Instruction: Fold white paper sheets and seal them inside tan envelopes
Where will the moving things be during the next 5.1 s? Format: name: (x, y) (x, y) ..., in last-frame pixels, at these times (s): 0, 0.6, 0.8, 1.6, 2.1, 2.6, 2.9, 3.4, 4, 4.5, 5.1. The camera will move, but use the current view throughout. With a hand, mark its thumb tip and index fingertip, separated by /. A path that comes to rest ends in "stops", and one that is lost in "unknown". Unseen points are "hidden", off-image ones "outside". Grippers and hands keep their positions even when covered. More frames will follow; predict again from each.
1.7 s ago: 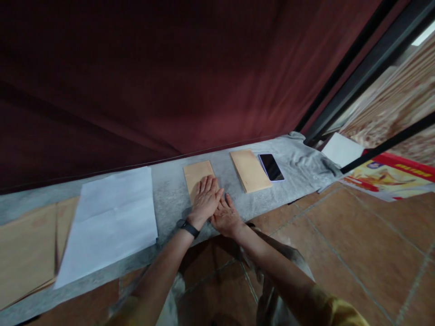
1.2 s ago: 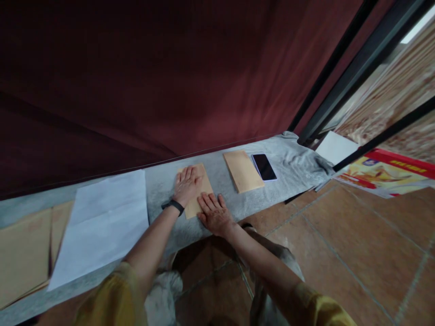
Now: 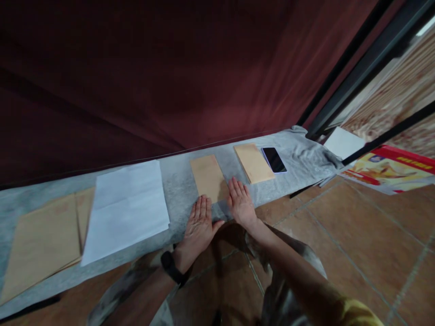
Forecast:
tan paper envelope: (210, 180) (210, 180) (210, 180) (209, 177) (198, 166) (211, 175) (214, 179) stops
left hand: (221, 221)/(210, 201) (219, 223)/(210, 203) (218, 225)/(209, 203) (212, 204)/(213, 198) (202, 187)/(204, 187) (214, 192)/(208, 192) (215, 196)/(209, 198) (211, 201)/(206, 198) (230, 219)/(228, 204) (228, 221)/(226, 206) (223, 223)/(218, 205)
right hand: (227, 198)/(227, 185) (221, 214)/(219, 197) (224, 213)/(222, 195) (230, 194)/(227, 193) (226, 184)/(222, 186) (221, 191)/(224, 192) (228, 194)/(230, 197) (232, 195)/(228, 190) (232, 194)/(230, 189) (223, 206)/(217, 199) (225, 217)/(220, 202)

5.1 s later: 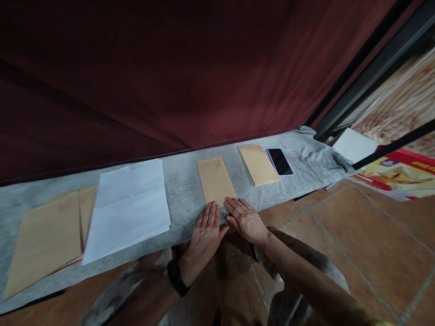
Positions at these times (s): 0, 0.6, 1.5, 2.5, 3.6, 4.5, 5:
tan paper envelope: (216, 182) (216, 182) (216, 182) (216, 180) (209, 175) (208, 174) (210, 179)
left hand: (225, 226)/(220, 207) (218, 225)/(215, 208) (225, 224)/(220, 210) (224, 222)/(222, 208) (221, 203)/(218, 202) (225, 203)/(222, 207) (217, 196)/(215, 197)
right hand: (227, 220)/(222, 204) (234, 212)/(230, 200) (237, 207)/(232, 202) (233, 198)/(233, 195) (228, 195)/(233, 194) (234, 187)/(235, 192) (230, 194)/(233, 196)

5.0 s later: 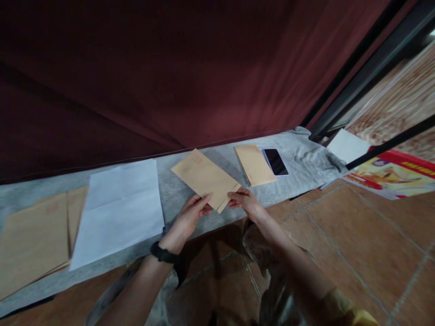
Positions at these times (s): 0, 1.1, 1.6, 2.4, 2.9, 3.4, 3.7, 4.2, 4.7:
tan paper envelope: (205, 179) (206, 188) (210, 196) (203, 196) (203, 196) (203, 196) (203, 196) (204, 198) (205, 191)
left hand: (213, 196)/(210, 198) (179, 188)/(171, 185) (194, 191)/(196, 183) (231, 198)/(236, 188) (231, 198)/(237, 186) (216, 193)/(218, 180) (197, 194)/(192, 182) unknown
right hand: (226, 195)/(229, 196) (233, 190)/(235, 195) (234, 195)/(232, 193) (233, 205)/(231, 194) (231, 219)/(227, 208) (236, 197)/(235, 195) (235, 199)/(236, 194) (234, 195)/(235, 194) (244, 194)/(234, 182)

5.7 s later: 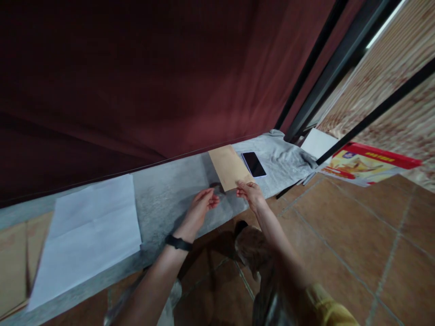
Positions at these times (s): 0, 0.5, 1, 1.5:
left hand: (216, 191)/(215, 191) (230, 182)/(225, 180) (234, 185)/(229, 182) (234, 185)/(227, 180)
right hand: (235, 181)/(239, 187) (242, 178)/(245, 184) (243, 177)/(240, 187) (256, 183)/(253, 182)

